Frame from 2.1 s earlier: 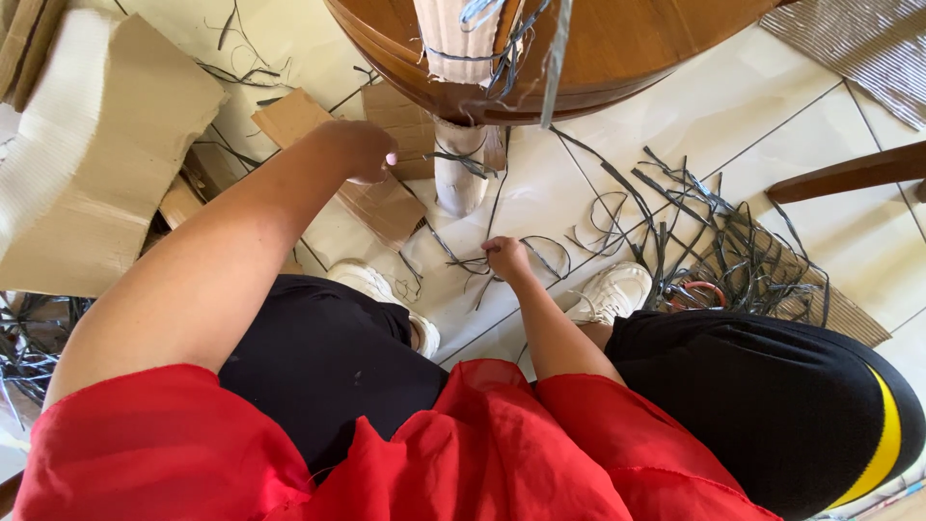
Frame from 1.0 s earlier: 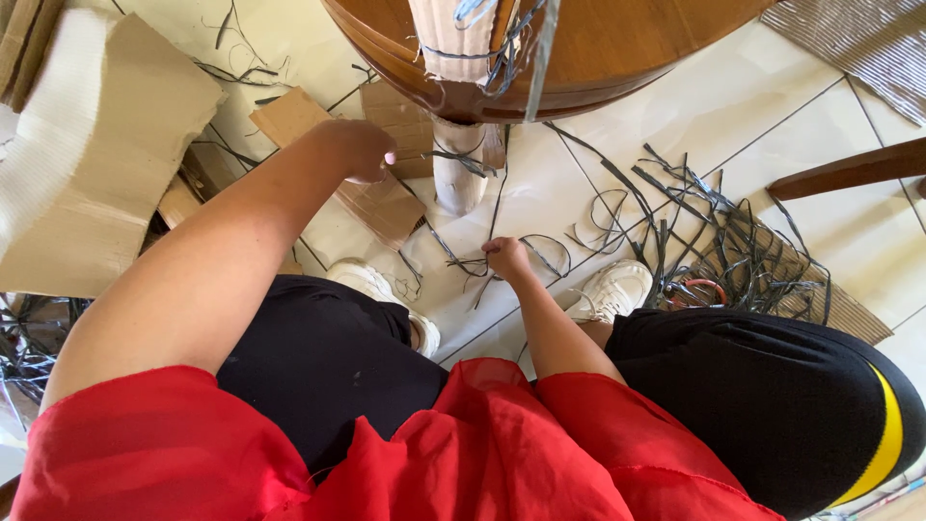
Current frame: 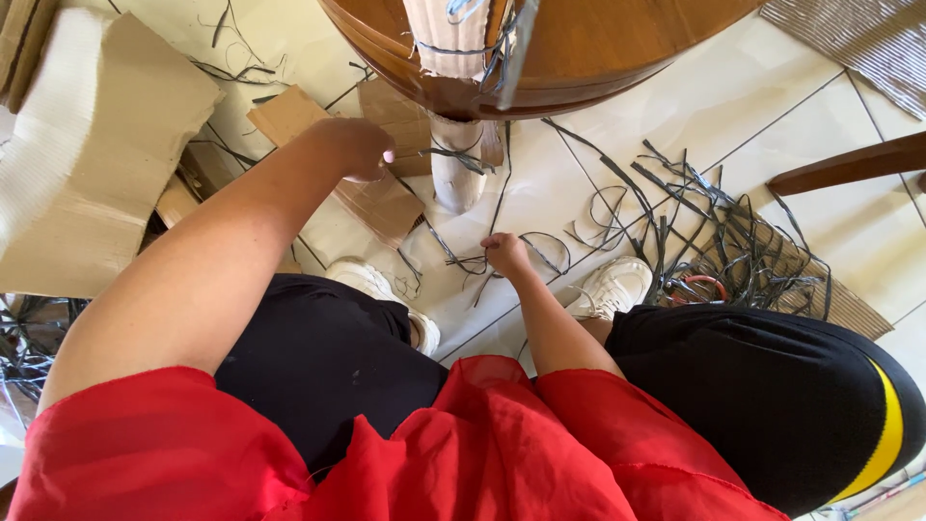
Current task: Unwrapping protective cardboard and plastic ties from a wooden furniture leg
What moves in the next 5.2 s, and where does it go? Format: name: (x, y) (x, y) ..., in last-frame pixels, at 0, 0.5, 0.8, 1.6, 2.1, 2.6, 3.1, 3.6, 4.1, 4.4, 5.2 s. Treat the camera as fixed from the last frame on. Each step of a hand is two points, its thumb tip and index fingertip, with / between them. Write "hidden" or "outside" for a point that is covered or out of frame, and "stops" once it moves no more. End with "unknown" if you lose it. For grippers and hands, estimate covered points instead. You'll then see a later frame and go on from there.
long dark plastic tie strand: (483, 253) (485, 255) (485, 258) (486, 259) (486, 257) (487, 258) (494, 257) (491, 239) (479, 203) (468, 171) (489, 307)
left hand: (377, 171)/(385, 159) (378, 172)/(386, 161) (376, 176)/(386, 163) (374, 174)/(386, 164) (374, 174)/(385, 164) (371, 178)/(384, 168) (365, 170)/(385, 179) (368, 162)/(384, 161) (415, 137)/(407, 104) (406, 168)/(399, 172) (388, 186)/(392, 184)
right hand: (489, 251)/(482, 245) (490, 253)/(483, 247) (491, 255)/(482, 249) (496, 254)/(486, 252) (499, 254)/(487, 252) (499, 254)/(488, 254) (499, 258)/(497, 262) (498, 219)/(510, 207) (484, 152)/(474, 122) (493, 185)/(491, 160) (489, 253)/(494, 258)

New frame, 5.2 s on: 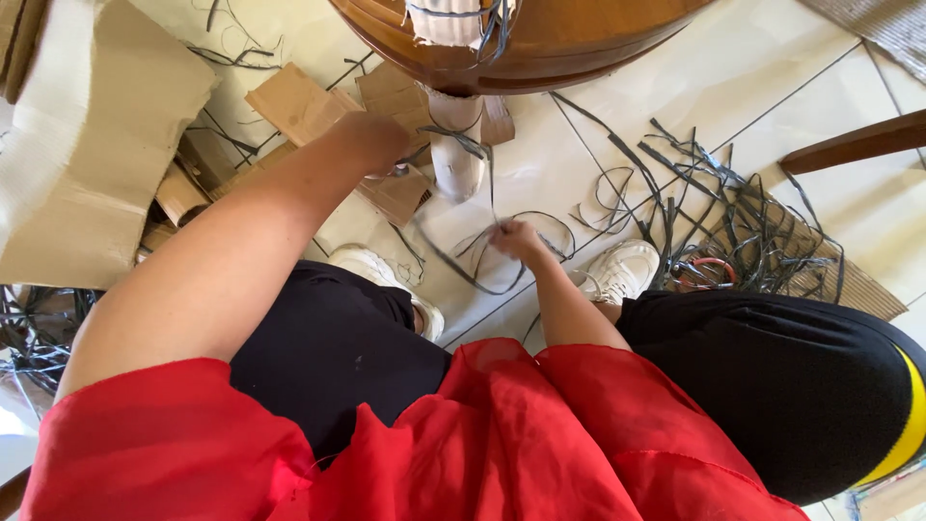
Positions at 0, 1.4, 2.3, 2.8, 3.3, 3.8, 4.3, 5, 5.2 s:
long dark plastic tie strand: (492, 287) (462, 275) stops
gray-black plastic tie strip: (616, 140) (585, 178) (552, 154) (484, 158) (434, 161) (425, 172) (412, 188) (403, 184) (406, 181)
left hand: (387, 164)/(392, 161) (394, 219)/(378, 210) (350, 161)/(352, 141) (391, 122)/(377, 112) (386, 124)/(381, 158) (387, 179)/(381, 178) (396, 192)/(406, 194) (398, 191)/(405, 193) (399, 200)/(409, 199)
right hand: (492, 232)/(497, 237) (582, 200)/(580, 203) (556, 98)/(552, 97) (457, 128)/(461, 115) (442, 134)/(439, 127) (440, 177)/(440, 172) (426, 207)/(425, 220) (423, 187)/(408, 184) (420, 187)/(421, 180)

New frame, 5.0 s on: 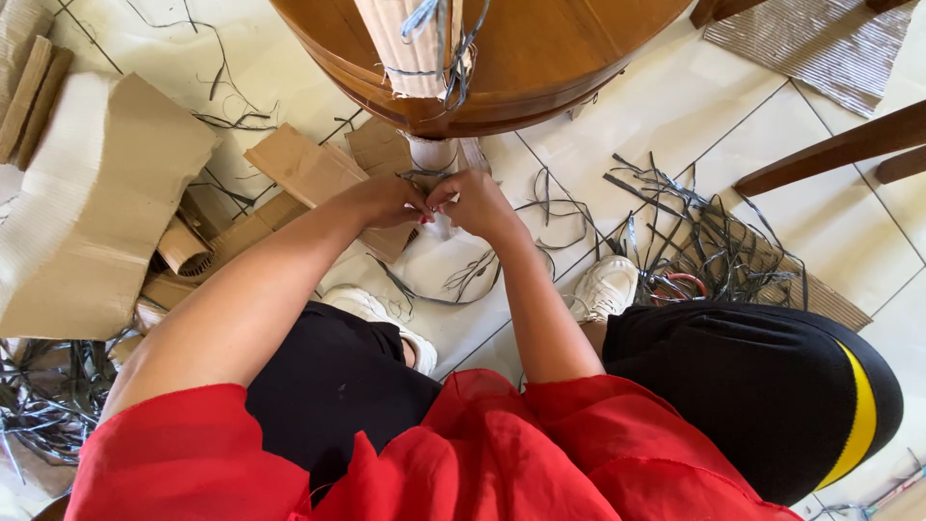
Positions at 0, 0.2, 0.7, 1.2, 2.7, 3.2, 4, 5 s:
left hand: (420, 218)/(426, 220) (421, 226)/(430, 225) (413, 223)/(421, 225) (412, 224)/(421, 224) (404, 229)/(407, 228) (397, 225)/(395, 225) (393, 225)/(394, 225) (388, 223)/(389, 221)
right hand: (446, 211)/(432, 209) (442, 212)/(442, 206) (438, 215)/(433, 211) (429, 223)/(426, 217) (435, 211)/(430, 220) (455, 199)/(448, 214) (465, 194)/(459, 206) (463, 203)/(459, 215)

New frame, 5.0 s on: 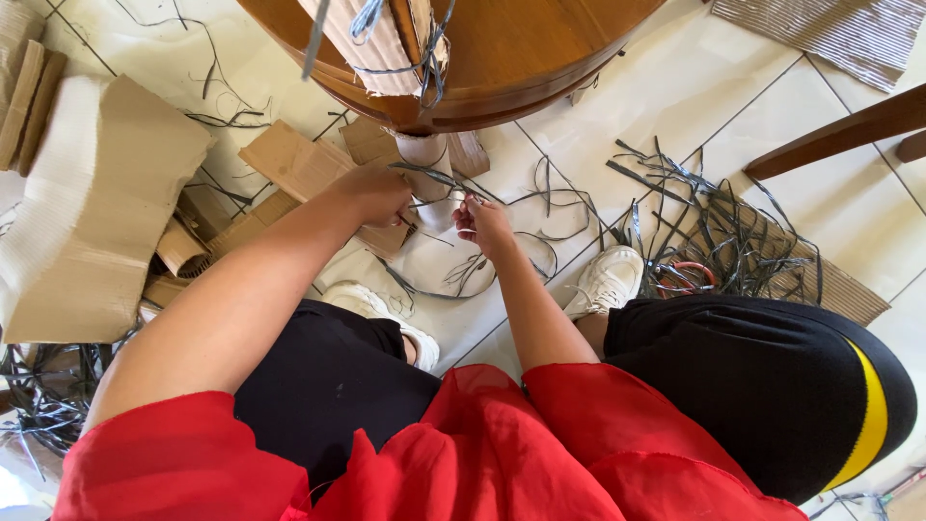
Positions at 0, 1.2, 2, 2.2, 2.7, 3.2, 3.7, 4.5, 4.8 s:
right hand: (468, 194)/(464, 208) (475, 197)/(468, 215) (473, 208)/(472, 223) (472, 212)/(472, 227) (472, 215)/(472, 230) (475, 222)/(475, 236) (475, 227)/(474, 239) (477, 232)/(476, 244) (477, 234)/(476, 245)

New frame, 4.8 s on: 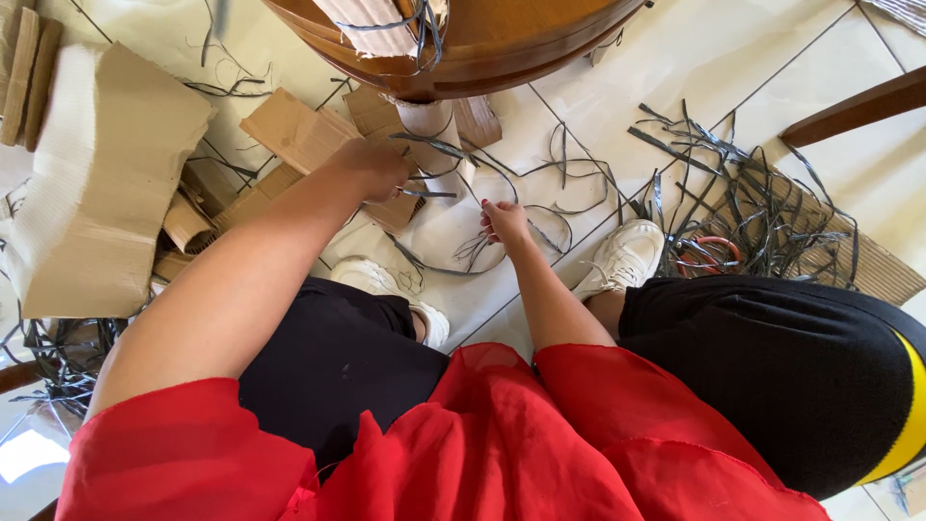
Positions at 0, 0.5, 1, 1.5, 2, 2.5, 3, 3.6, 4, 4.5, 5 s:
left hand: (393, 191)/(393, 189) (389, 189)/(392, 189) (388, 187)/(392, 186) (387, 185)/(391, 186) (386, 187)/(391, 186) (389, 192)/(392, 191) (388, 195)/(391, 195) (385, 201)/(392, 199) (422, 186)/(419, 179) (419, 179)/(413, 190) (430, 198)/(437, 199)
right hand: (483, 202)/(483, 214) (486, 205)/(485, 217) (490, 211)/(489, 221) (491, 212)/(490, 223) (492, 216)/(490, 226) (495, 194)/(491, 204) (469, 152)/(471, 149) (481, 148)/(486, 148) (467, 162)/(472, 161) (459, 169)/(463, 169) (464, 171)/(466, 171)

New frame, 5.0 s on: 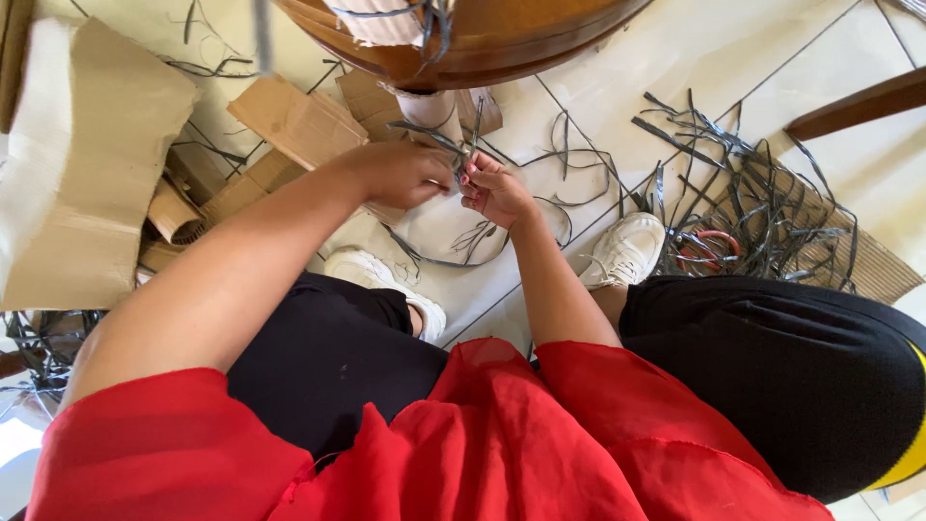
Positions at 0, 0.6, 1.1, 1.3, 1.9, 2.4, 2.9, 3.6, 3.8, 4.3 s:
gray-black plastic tie strip: (460, 171) (472, 165) (462, 153) (459, 160) (441, 162) (427, 169) stops
left hand: (433, 191)/(440, 192) (451, 177)/(466, 178) (451, 176)/(448, 178) (448, 174)/(447, 176) (436, 172)/(433, 174) (425, 162)/(414, 169) (431, 183)/(414, 167) (432, 180)/(415, 163) (431, 176)/(419, 165) (425, 187)/(417, 172)
right hand: (467, 165)/(470, 165) (492, 166)/(491, 160) (464, 167)/(462, 155) (461, 178)/(459, 155) (445, 174)/(448, 158) (430, 176)/(427, 165) (436, 176)/(429, 171) (438, 177)/(434, 174) stops

